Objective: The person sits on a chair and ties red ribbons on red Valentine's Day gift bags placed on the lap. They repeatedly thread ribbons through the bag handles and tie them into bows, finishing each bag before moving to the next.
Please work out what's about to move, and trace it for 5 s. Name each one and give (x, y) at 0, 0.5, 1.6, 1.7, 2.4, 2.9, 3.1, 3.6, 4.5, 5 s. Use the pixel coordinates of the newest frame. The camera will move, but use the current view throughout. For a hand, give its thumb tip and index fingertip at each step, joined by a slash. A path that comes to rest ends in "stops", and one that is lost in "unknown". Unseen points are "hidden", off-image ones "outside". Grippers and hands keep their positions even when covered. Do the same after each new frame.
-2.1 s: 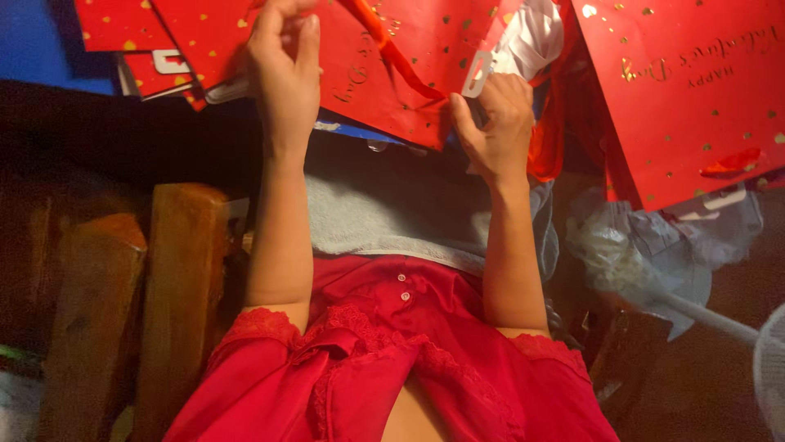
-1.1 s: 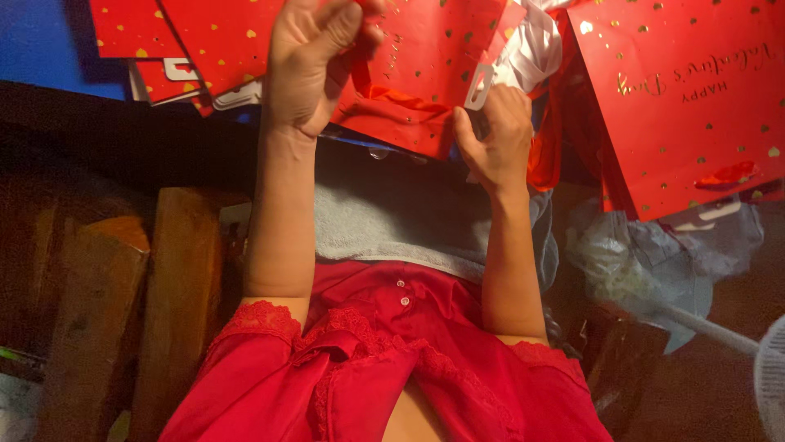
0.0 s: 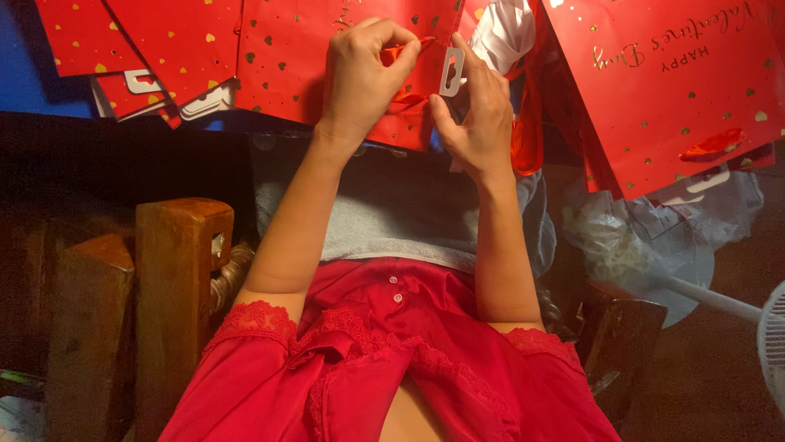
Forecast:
red Valentine's gift bag with gold script: (316, 55) (326, 55) (352, 67) (352, 65) (361, 75) (366, 80) (367, 80) (361, 82) stops
red satin ribbon: (392, 56) (403, 100) (401, 68) (397, 65) (386, 54) (385, 51) (391, 49) (392, 57) (409, 59) (414, 69)
left hand: (415, 40)/(408, 44) (429, 36)/(420, 38) (418, 34)/(425, 21) (413, 32)/(419, 15) (387, 2)/outside outside outside/(402, 2) (405, 18)/(413, 10) (411, 33)/(415, 21) (405, 24)/(413, 21)
right hand: (433, 101)/(459, 36) (448, 95)/(453, 43) (452, 59)/(457, 38) (451, 57)/(456, 41) (450, 49)/(459, 36) (453, 57)/(462, 40) (468, 44)/(473, 36) (446, 55)/(459, 33) (446, 51)/(465, 25) (466, 38)/(481, 22)

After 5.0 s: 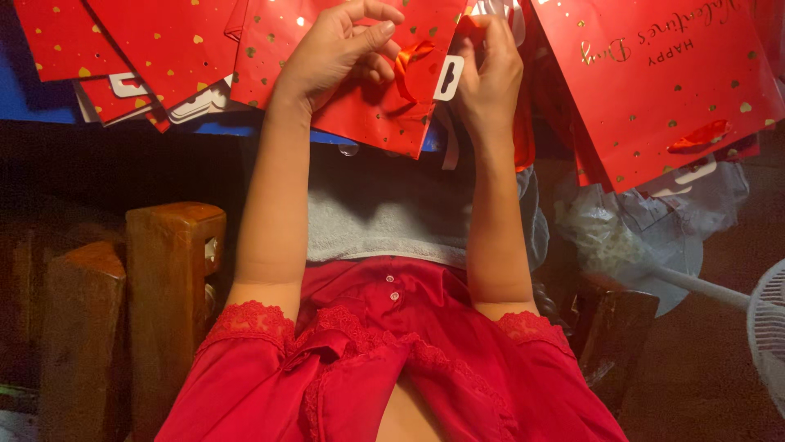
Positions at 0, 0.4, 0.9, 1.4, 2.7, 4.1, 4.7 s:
red Valentine's gift bag with gold script: (350, 83) (352, 82) (329, 52) (328, 31) (686, 72) stops
red satin ribbon: (404, 66) (408, 67) (424, 64) hidden (698, 132) stops
red gift bag with yellow hearts: hidden hidden hidden hidden (372, 32) (339, 34) (344, 38)
left hand: (393, 21)/(401, 17) (404, 25)/(409, 21) (442, 92)/(414, 6) (375, 86)/(378, 53) (560, 218)/(592, 150) (409, 60)/(404, 49) (390, 61)/(390, 72)
right hand: (454, 34)/(469, 17) (454, 31)/(462, 27) (484, 15)/(480, 21) (394, 96)/(387, 76) (699, 182)/(764, 173) (476, 95)/(477, 75) (480, 71)/(485, 71)

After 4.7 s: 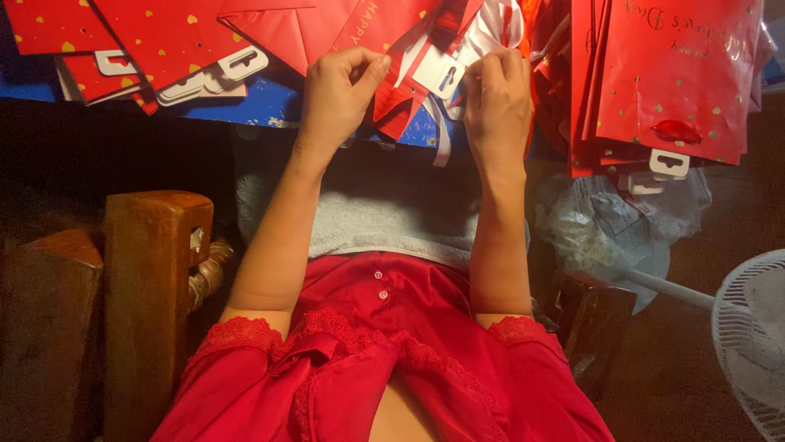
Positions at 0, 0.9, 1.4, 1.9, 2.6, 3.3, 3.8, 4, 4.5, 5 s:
red satin ribbon: hidden (406, 77) (388, 72) (388, 72) (395, 82) (393, 80) (392, 78) stops
left hand: (386, 58)/(384, 69) (397, 65)/(390, 74) (374, 58)/(373, 55) (387, 77)/(395, 62) (393, 78)/(394, 72) (400, 81)/(393, 80) (389, 75)/(383, 70) (388, 68)/(377, 50) (388, 73)/(377, 34) (379, 69)/(366, 33)
right hand: (471, 72)/(477, 72) (412, 83)/(413, 77) (409, 87)/(416, 79) (412, 89)/(419, 83) (413, 90)/(417, 86) (413, 95)/(425, 92) (412, 91)/(418, 86) (415, 91)/(424, 87) (430, 90)/(440, 74) (416, 84)/(422, 65)

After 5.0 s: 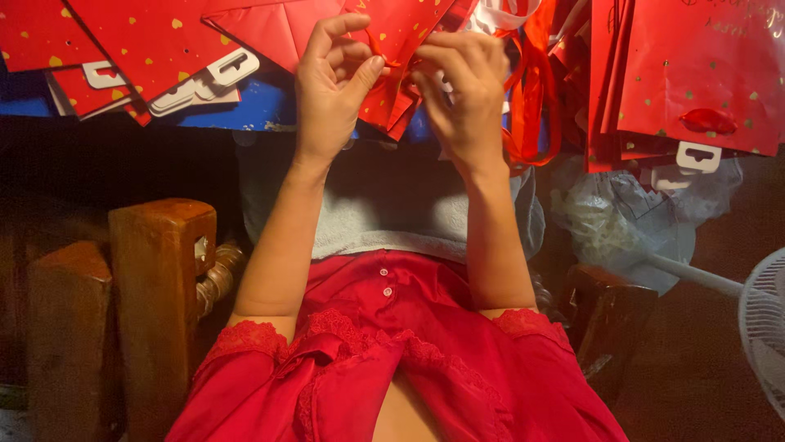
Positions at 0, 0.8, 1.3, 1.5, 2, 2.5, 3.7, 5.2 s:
red satin ribbon: (390, 64) (383, 59) (383, 53) (382, 46) (390, 58) (385, 68) (375, 59) (376, 57)
left hand: (379, 59)/(364, 20) (380, 54)/(373, 37) (384, 54)/(378, 35) (381, 51)/(376, 27) (377, 55)/(365, 40) (397, 77)/(395, 48) (397, 69)/(390, 39) (400, 60)/(389, 52)
right hand: (420, 74)/(425, 53) (411, 87)/(418, 88) (410, 78)/(423, 74) (412, 77)/(417, 72) (427, 74)/(433, 71) (426, 72)/(431, 65) (427, 67)/(426, 69) (417, 85)/(431, 78)

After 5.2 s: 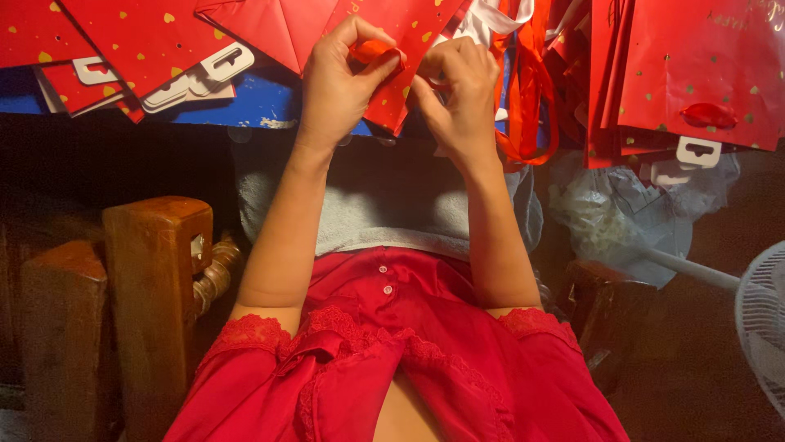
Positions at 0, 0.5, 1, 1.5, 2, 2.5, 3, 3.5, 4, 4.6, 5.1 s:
red gift bag with yellow hearts: (337, 25) (343, 26) (340, 22) (339, 20) (344, 24) (353, 28) (350, 26) (356, 24) (354, 23) stops
red satin ribbon: (373, 52) (362, 26) (367, 37) (357, 35) (363, 52) (346, 27) (350, 25) (341, 23) (331, 26) (302, 34) (284, 46)
left hand: (398, 55)/(387, 46) (361, 14)/(356, 3) (397, 60)/(385, 40) (392, 50)/(387, 40) (388, 39)/(380, 33) (352, 24)/outside (377, 35)/outside (354, 27)/outside outside outside outside
right hand: (415, 80)/(429, 73) (414, 77)/(423, 72) (414, 90)/(423, 83) (417, 76)/(415, 60) (427, 92)/(424, 76) (416, 79)/(422, 73) (436, 71)/(426, 66) (417, 55)/(423, 58) (411, 60)/(432, 64) (416, 64)/(436, 68) (417, 65)/(435, 65)

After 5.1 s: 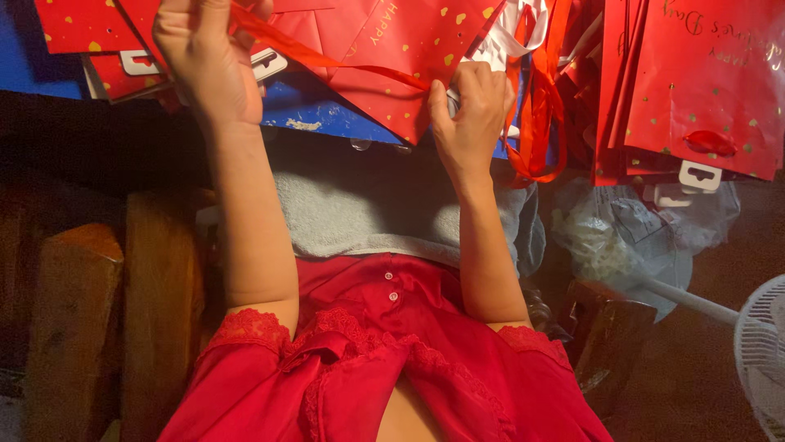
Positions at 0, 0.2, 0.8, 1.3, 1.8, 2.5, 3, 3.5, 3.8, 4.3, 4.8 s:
red gift bag with yellow hearts: (374, 39) (371, 40) (384, 50) (383, 48) (356, 40) stops
red satin ribbon: (313, 59) (316, 67) (371, 83) (367, 72) (400, 91) (344, 46) (349, 42) (357, 48) (359, 46) (448, 46) (446, 42)
left hand: outside outside/(285, 0) outside outside (417, 31)/(421, 10) (427, 49)/(434, 39) (441, 45)/(449, 28) (445, 44)/(453, 27) (446, 48)/(452, 22) (439, 45)/(443, 33) (435, 44)/(444, 29)
right hand: (434, 85)/(452, 85) (435, 88)/(451, 90) (432, 90)/(448, 89) (431, 89)/(448, 90) (431, 90)/(448, 90) (430, 90)/(447, 91) (430, 91)/(446, 90) (460, 75)/(462, 62) (460, 49)/(466, 31) (493, 37)/(496, 35) (461, 47)/(472, 36)

